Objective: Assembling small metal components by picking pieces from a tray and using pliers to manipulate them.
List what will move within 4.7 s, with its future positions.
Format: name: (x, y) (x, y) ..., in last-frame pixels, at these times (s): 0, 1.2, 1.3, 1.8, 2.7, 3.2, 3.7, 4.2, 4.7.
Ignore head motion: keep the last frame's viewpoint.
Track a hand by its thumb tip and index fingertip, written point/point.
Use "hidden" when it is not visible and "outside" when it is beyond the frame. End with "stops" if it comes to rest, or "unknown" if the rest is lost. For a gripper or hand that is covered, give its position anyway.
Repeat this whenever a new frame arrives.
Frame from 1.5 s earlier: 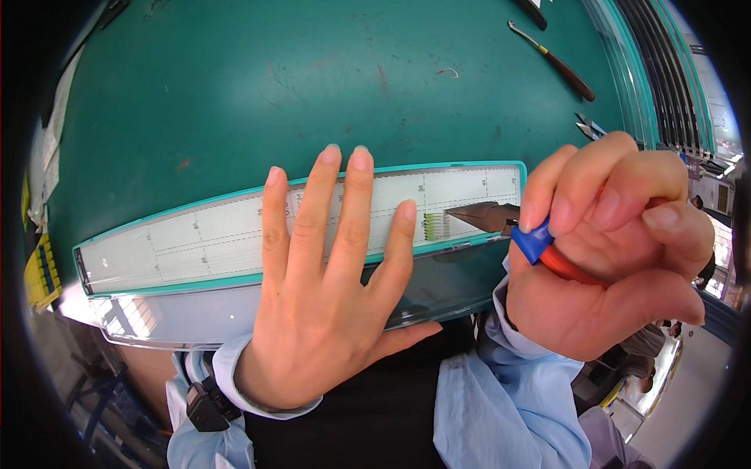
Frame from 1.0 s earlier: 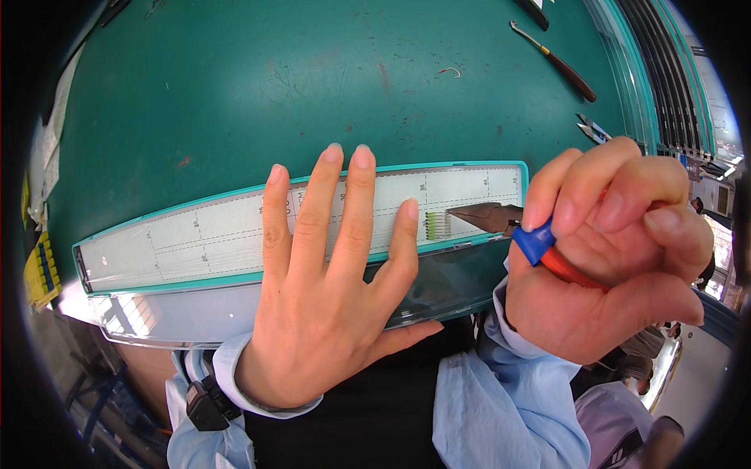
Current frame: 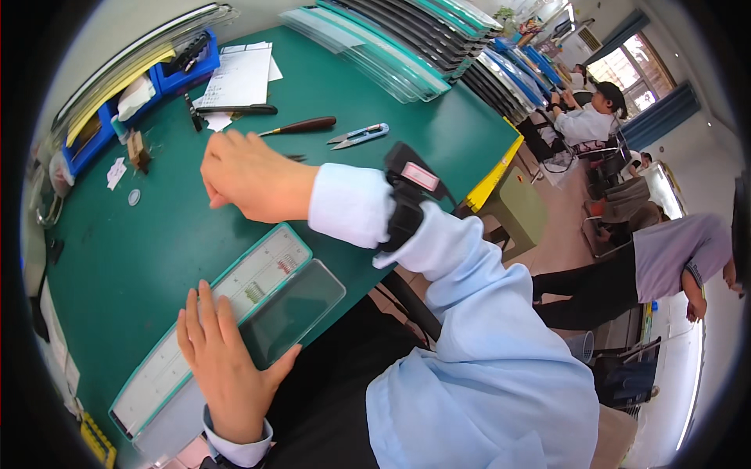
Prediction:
pliers with orange and blue handles: (293, 157) (307, 239) (306, 241) (321, 239) (303, 249) (301, 252) (304, 245) (330, 189) (369, 193)
left hand: (283, 347)/(218, 299) (327, 342)/(276, 273) (328, 342)/(276, 273) (328, 345)/(284, 273) (331, 349)/(281, 279) (330, 347)/(278, 278) (332, 347)/(279, 277) (325, 348)/(267, 284) (265, 378)/(265, 346)
right hand: (223, 199)/(223, 195) (354, 223)/(274, 189) (355, 226)/(274, 188) (377, 204)/(292, 177) (363, 231)/(271, 210) (358, 229)/(273, 210) (369, 209)/(283, 195) (316, 162)/(312, 149) (350, 202)/(361, 161)

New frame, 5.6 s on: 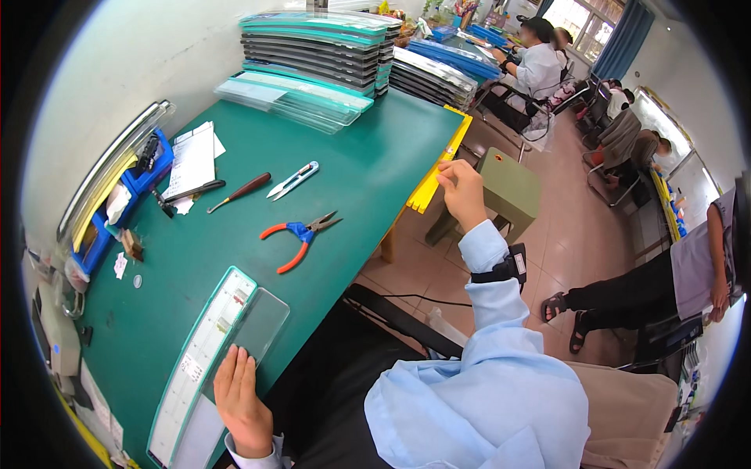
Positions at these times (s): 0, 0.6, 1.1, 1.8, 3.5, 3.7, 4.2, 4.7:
small fishing hook with thin line: hidden hidden (259, 430) (198, 391) (253, 389) (257, 389) (252, 394) (215, 423)
left hand: (246, 381)/(247, 360) (251, 403)/(250, 392) (265, 444)/(259, 421) (189, 416)/(189, 415) (224, 416)/(227, 417) (226, 417)/(226, 418) (228, 420)/(228, 423) (204, 429)/(213, 426)
right hand: (437, 177)/(439, 173) (446, 205)/(453, 200) (245, 433)/(253, 426) (133, 263)/(140, 263) (132, 213)/(141, 219) (135, 216)/(142, 219) (135, 208)/(146, 199) (257, 197)/(254, 179)

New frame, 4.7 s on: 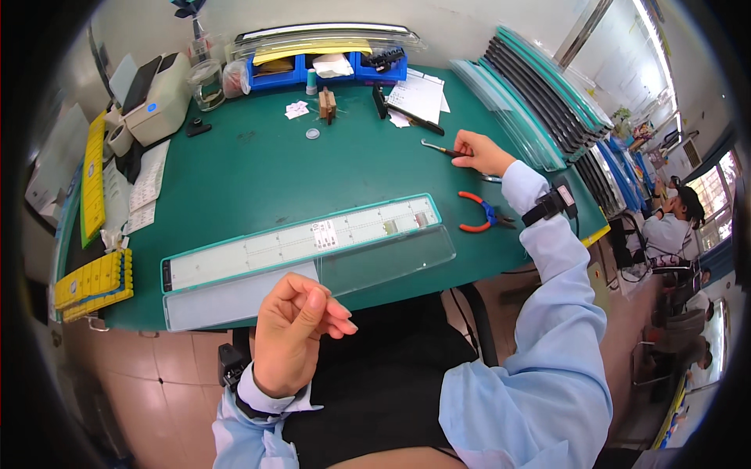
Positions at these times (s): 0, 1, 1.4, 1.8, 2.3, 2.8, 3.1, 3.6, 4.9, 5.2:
hook tool with brown wooden handle: (453, 154) (413, 286) (403, 322) (401, 347) (422, 170) (440, 147) stops
small fishing hook with thin line: (329, 293) (357, 276) (362, 270) (354, 281) hidden hidden hidden (336, 193) (221, 294) (208, 303)
left hand: (311, 291)/(319, 295) (368, 320)/(355, 301) (356, 305)/(355, 282) (346, 286)/(353, 275) (350, 284)/(350, 282) (362, 289)/(363, 292) (369, 287)/(366, 292) (292, 302)/(288, 300) (187, 313)/(177, 310) (210, 325)/(203, 323)
right hand: (452, 163)/(458, 149) (431, 293)/(418, 282) (414, 326)/(406, 340) (400, 359)/(398, 359) (423, 180)/(431, 169) (378, 118)/(380, 112) (339, 121)/(336, 120) (377, 92)/(379, 86) (269, 270)/(266, 272) (221, 290)/(221, 291)

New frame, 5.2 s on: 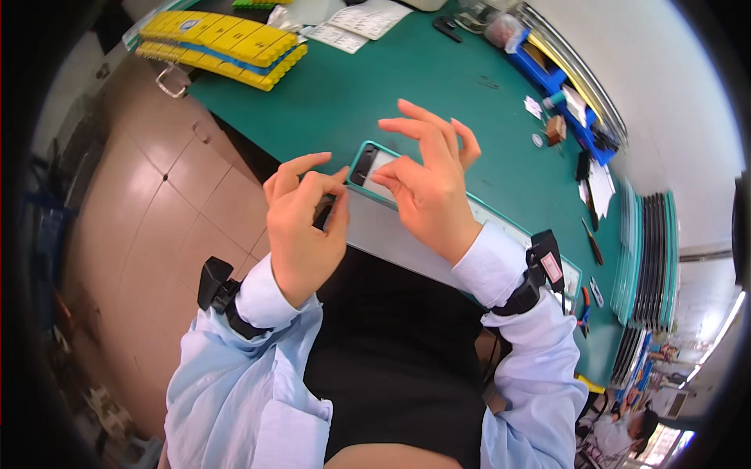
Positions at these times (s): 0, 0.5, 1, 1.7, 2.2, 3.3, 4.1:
pliers with orange and blue handles: (584, 314) (584, 314) (584, 314) (584, 314) (584, 314) (584, 314) (621, 304)
left hand: (335, 198)/(337, 191) (339, 201)/(344, 195) (338, 202)/(343, 195) (282, 164)/(324, 148) (272, 146)/(302, 141) (510, 298)/(531, 257) (485, 300)/(527, 249)
right hand: (386, 181)/(392, 183) (383, 180)/(386, 184) (383, 185)/(386, 193) (562, 195)/(565, 183) (532, 202)/(538, 198) (540, 265)/(555, 249) (588, 282)/(620, 264)

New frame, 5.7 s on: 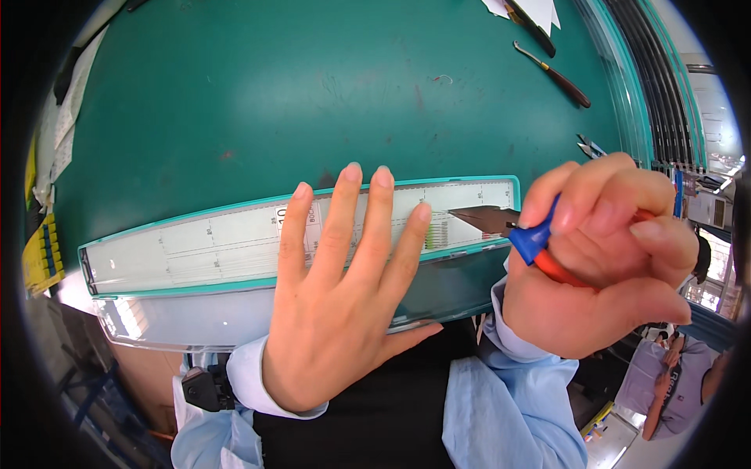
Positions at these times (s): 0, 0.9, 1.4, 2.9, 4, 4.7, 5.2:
pliers with orange and blue handles: (528, 237) (520, 250) (525, 241) (532, 145) (682, 317) (664, 297) (621, 295)
left hand: (413, 327)/(417, 217) (409, 332)/(422, 224) (407, 330)/(416, 219) (396, 318)/(392, 220) (444, 303)/(442, 208) (413, 290)/(426, 201) (435, 307)/(442, 211)
right hand: (675, 342)/(657, 222) (677, 370)/(636, 222) (683, 333)/(643, 205) (437, 157)/(455, 132) unknown

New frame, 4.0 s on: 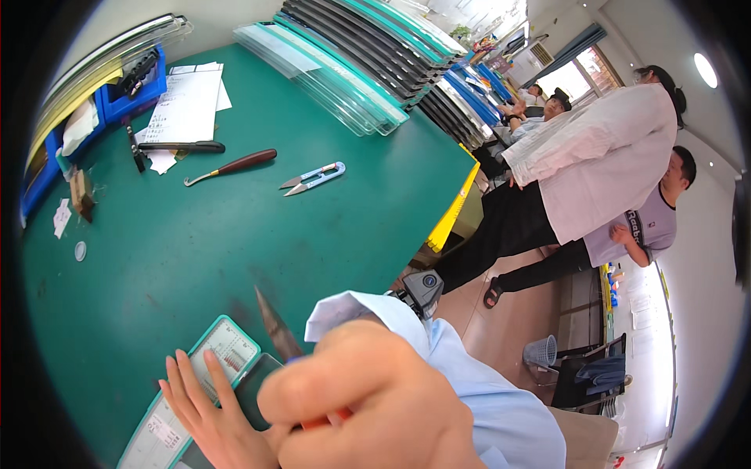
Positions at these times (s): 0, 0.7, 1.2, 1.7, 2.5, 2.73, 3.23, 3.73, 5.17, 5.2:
pliers with orange and blue handles: (291, 358) (265, 352) (244, 372) hidden hidden hidden hidden hidden (238, 228) (238, 228)
left hand: (277, 400)/(211, 354) (268, 400)/(209, 353) (284, 402)/(214, 355) (283, 401)/(211, 349) (280, 397)/(210, 346) (280, 396)/(209, 345) (280, 398)/(209, 346) (281, 398)/(210, 344) (270, 388)/(205, 342) (269, 388)/(203, 341)
right hand: outside outside (184, 360)/(168, 345) (146, 314)/(142, 293) (143, 291)/(146, 290) (147, 289)/(147, 291) (142, 291)/(137, 268) (148, 272)/(149, 266) (177, 224)/(187, 192) (176, 225)/(187, 191)

